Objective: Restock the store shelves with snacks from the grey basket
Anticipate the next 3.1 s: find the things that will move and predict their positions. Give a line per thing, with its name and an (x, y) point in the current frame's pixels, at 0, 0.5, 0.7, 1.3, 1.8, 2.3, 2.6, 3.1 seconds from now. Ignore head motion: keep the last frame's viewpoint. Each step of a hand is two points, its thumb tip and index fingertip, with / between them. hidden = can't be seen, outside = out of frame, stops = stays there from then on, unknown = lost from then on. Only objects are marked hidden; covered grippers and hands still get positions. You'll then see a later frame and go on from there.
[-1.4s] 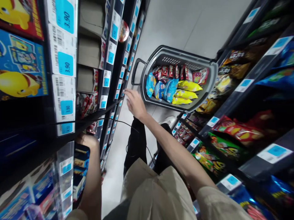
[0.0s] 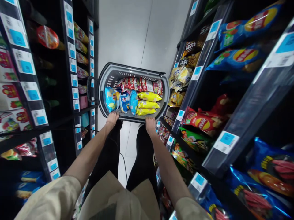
grey shopping basket: (133, 94) (133, 106) (133, 107) (108, 122) stops
red fruit candy pouch: (158, 87) (158, 87) (158, 87) (154, 122) hidden hidden hidden hidden
left hand: (115, 118)/(118, 113) (116, 129)/(119, 123) (119, 127)/(120, 124) (125, 145)/(130, 138) unknown
right hand: (147, 121)/(145, 118) (144, 131)/(144, 127) (157, 116)/(158, 111) (154, 129)/(153, 124) unknown

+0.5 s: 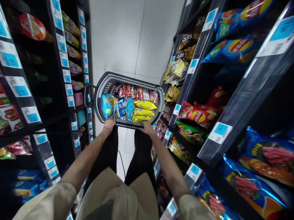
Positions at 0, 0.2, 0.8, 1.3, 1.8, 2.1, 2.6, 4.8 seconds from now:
grey shopping basket: (130, 101) (129, 102) (103, 117) stops
red fruit candy pouch: (154, 97) (154, 97) (150, 116) hidden hidden hidden hidden hidden
left hand: (113, 125)/(116, 119) (116, 123)/(117, 120) (122, 139)/(126, 133) unknown
right hand: (142, 126)/(142, 122) (154, 110)/(155, 106) (150, 122)/(150, 118) unknown

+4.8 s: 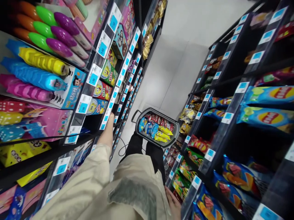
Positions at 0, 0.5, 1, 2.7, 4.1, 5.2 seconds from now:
yellow Lay's chip bag: (165, 131) (165, 131) (165, 131) hidden (168, 166) (163, 162)

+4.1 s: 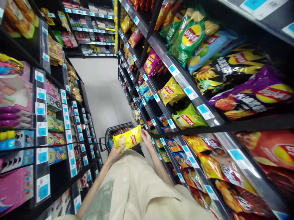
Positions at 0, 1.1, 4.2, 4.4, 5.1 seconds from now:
yellow Lay's chip bag: (128, 139) (125, 140) hidden (159, 100) (159, 100)
left hand: (125, 145)/(124, 140) (114, 141)/(119, 140) (132, 150)/(134, 155) (132, 148)/(134, 154) (131, 154)/(133, 158)
right hand: (140, 133)/(140, 130) (137, 134)/(136, 134) unknown

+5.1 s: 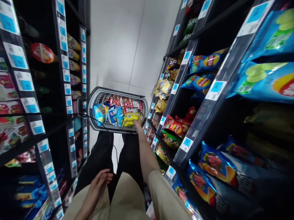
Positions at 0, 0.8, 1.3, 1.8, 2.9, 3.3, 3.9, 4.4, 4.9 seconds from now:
yellow Lay's chip bag: (131, 117) (131, 129) outside hidden hidden hidden hidden hidden outside
left hand: (106, 172)/(109, 170) (98, 178)/(103, 171) outside/(96, 189) unknown
right hand: (133, 119)/(137, 116) (135, 134)/(135, 131) unknown

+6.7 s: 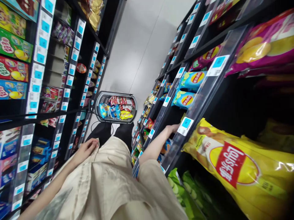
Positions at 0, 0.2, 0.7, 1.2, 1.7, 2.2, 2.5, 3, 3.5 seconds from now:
yellow Lay's chip bag: (126, 115) (126, 115) (126, 115) (129, 117) (129, 118) (119, 118) (117, 115) (126, 125) (127, 128)
left hand: (97, 143)/(99, 144) (96, 143)/(97, 144) (88, 144)/(91, 146) (85, 149)/(88, 152) (87, 148)/(90, 151) (89, 141)/(93, 139) (102, 136)/(105, 134) (121, 141)/(127, 134) (126, 146)/(130, 141)

